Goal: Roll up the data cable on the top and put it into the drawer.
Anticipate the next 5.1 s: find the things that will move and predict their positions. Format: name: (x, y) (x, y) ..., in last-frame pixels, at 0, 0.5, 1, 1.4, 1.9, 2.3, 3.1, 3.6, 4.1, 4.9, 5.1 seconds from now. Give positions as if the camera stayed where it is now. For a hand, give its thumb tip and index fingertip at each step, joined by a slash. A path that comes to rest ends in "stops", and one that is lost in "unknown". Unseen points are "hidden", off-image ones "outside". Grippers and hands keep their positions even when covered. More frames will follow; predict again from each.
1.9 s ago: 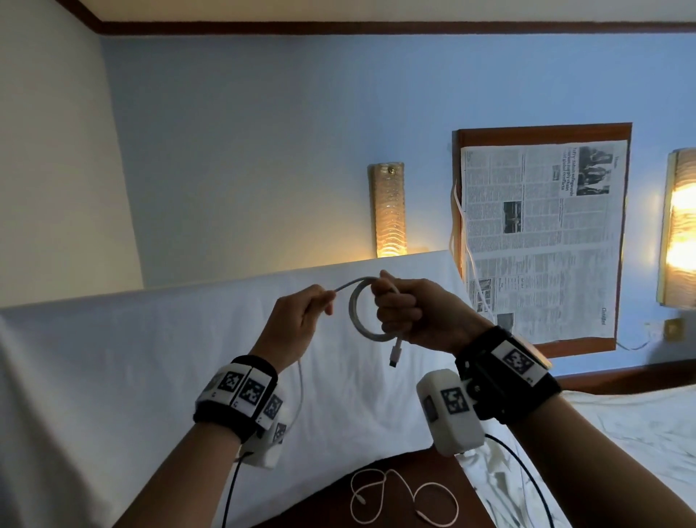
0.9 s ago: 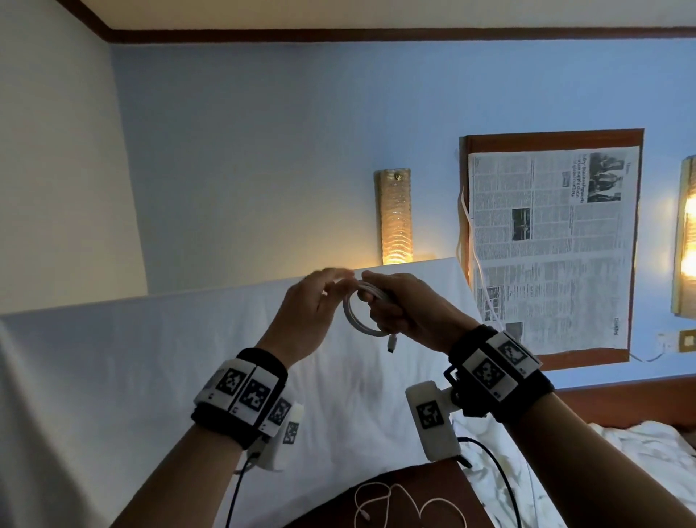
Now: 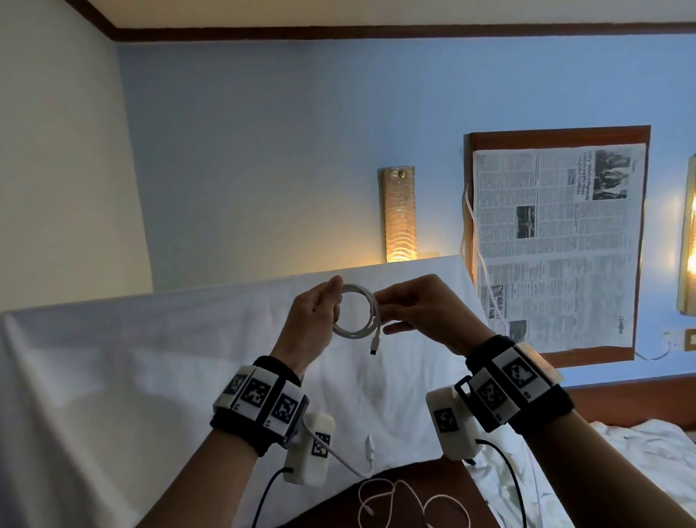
white data cable: (356, 311) (345, 320) (347, 317) (354, 311) (346, 305) (371, 286) (356, 320) (369, 317) (356, 316) (374, 300) (370, 319)
left hand: (339, 275)/(339, 310) (330, 287)/(324, 321) (336, 283)/(344, 311) (335, 273)/(338, 312) (324, 267)/(329, 302) (324, 311)/(323, 338) (345, 285)/(337, 301) (320, 315)/(326, 321) (325, 304)/(337, 306) (324, 330)/(336, 335) (343, 314)/(341, 309)
right hand: (377, 309)/(368, 302) (380, 314)/(376, 316) (364, 299)/(363, 303) (361, 307)/(373, 294) (367, 293)/(356, 313) (399, 270)/(392, 280) (367, 298)/(364, 324) (384, 287)/(381, 309) (377, 288)/(371, 309) (398, 268)/(389, 291) (369, 280)/(376, 308)

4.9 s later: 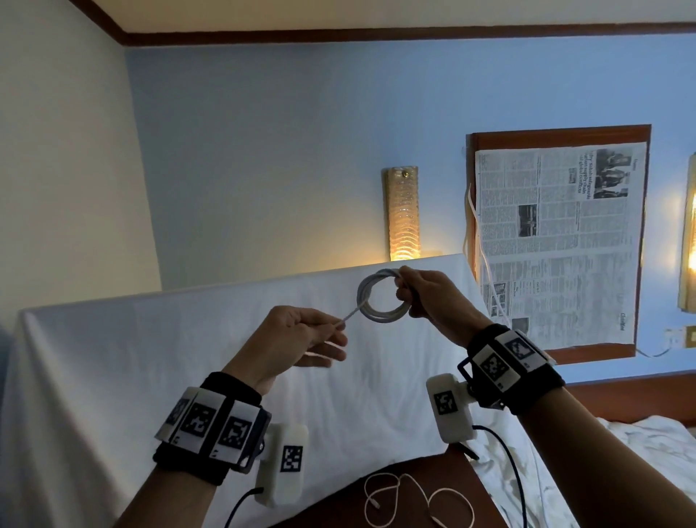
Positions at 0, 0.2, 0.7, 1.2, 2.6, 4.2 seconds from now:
white data cable: (382, 296) (379, 314) (370, 329) (362, 312) (382, 319) hidden
left hand: (335, 325)/(346, 330) (354, 309)/(351, 305) (366, 292)/(369, 320) (341, 286)/(349, 316) (365, 297)/(376, 323) unknown
right hand: (404, 265)/(396, 288) (377, 277)/(384, 303) (378, 284)/(379, 279) (377, 325)/(362, 316) (387, 307)/(380, 297) unknown

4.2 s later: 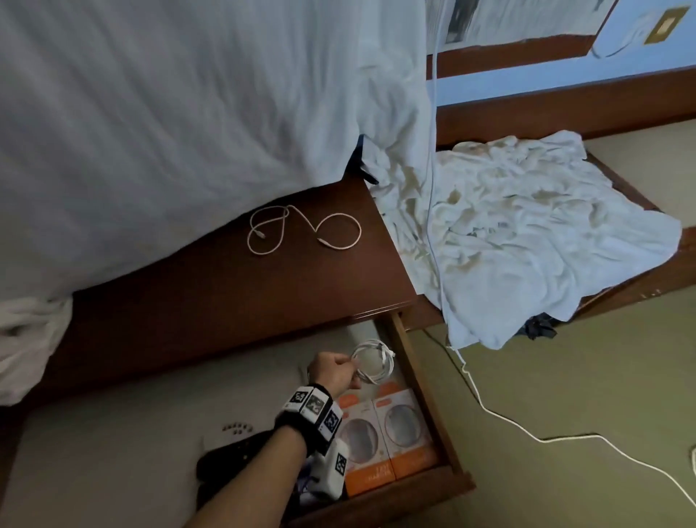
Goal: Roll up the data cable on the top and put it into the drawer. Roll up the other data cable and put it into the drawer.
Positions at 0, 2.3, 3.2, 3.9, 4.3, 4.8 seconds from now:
thin white data cable: (301, 226) hidden outside hidden hidden hidden

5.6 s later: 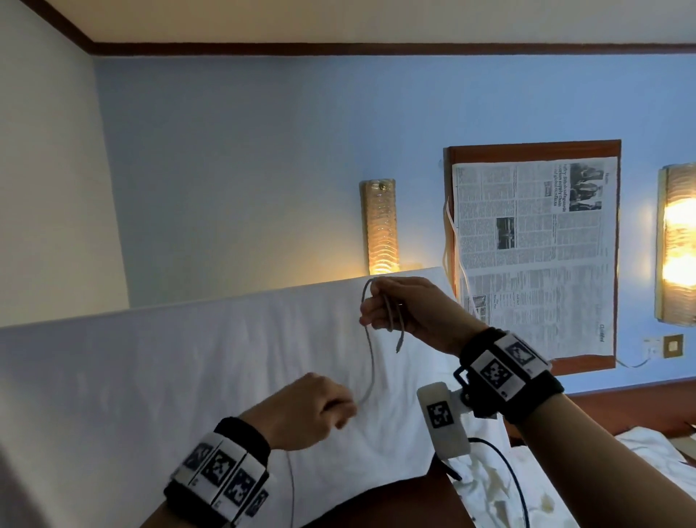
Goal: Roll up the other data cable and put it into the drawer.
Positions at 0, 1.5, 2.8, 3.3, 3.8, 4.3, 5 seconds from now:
thin white data cable: (370, 337) (345, 318) (358, 307) (376, 305) (402, 293) (390, 319) (384, 340)
left hand: (353, 403)/(335, 423) (327, 292)/(332, 317) (337, 287)/(347, 307) (344, 305)/(350, 325) (286, 321)/(289, 333) (382, 323)/(378, 340) (351, 326)/(344, 347)
right hand: (379, 279)/(372, 295) (380, 304)/(374, 316) (378, 315)/(360, 312) (401, 299)/(393, 301) (430, 283)/(422, 286) (399, 309)/(395, 327) (407, 314)/(401, 328)

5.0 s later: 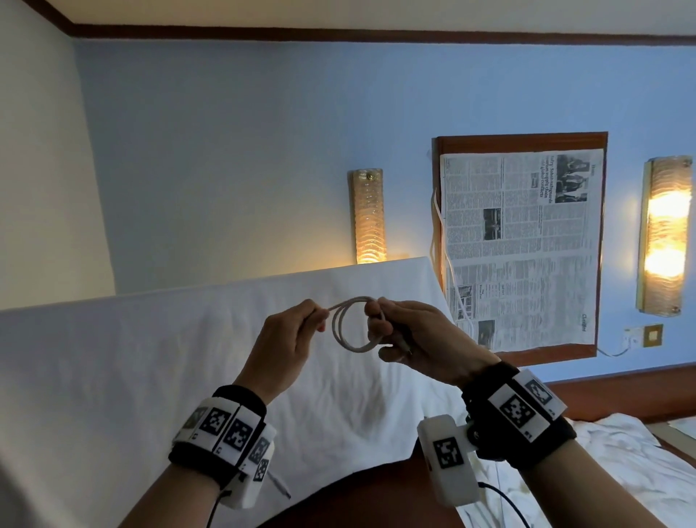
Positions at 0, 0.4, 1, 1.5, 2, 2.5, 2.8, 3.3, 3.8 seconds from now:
thin white data cable: (357, 324) (380, 300) (350, 347) (349, 333) (351, 333) (372, 318) (369, 353) (362, 327) (354, 319)
left hand: (325, 311)/(319, 331) (257, 351)/(263, 368) (323, 307)/(314, 330) (318, 331)/(322, 326) (347, 327)/(354, 322) (345, 351)/(350, 353) (358, 315)/(368, 323) (333, 306)/(351, 326) (326, 308)/(343, 319)
right hand: (380, 298)/(373, 312) (410, 278)/(401, 290) (364, 319)/(358, 347) (369, 301)/(365, 323) (369, 304)/(362, 325) (392, 292)/(387, 312) (369, 309)/(370, 339) (397, 356)/(386, 327) (395, 333)/(389, 331)

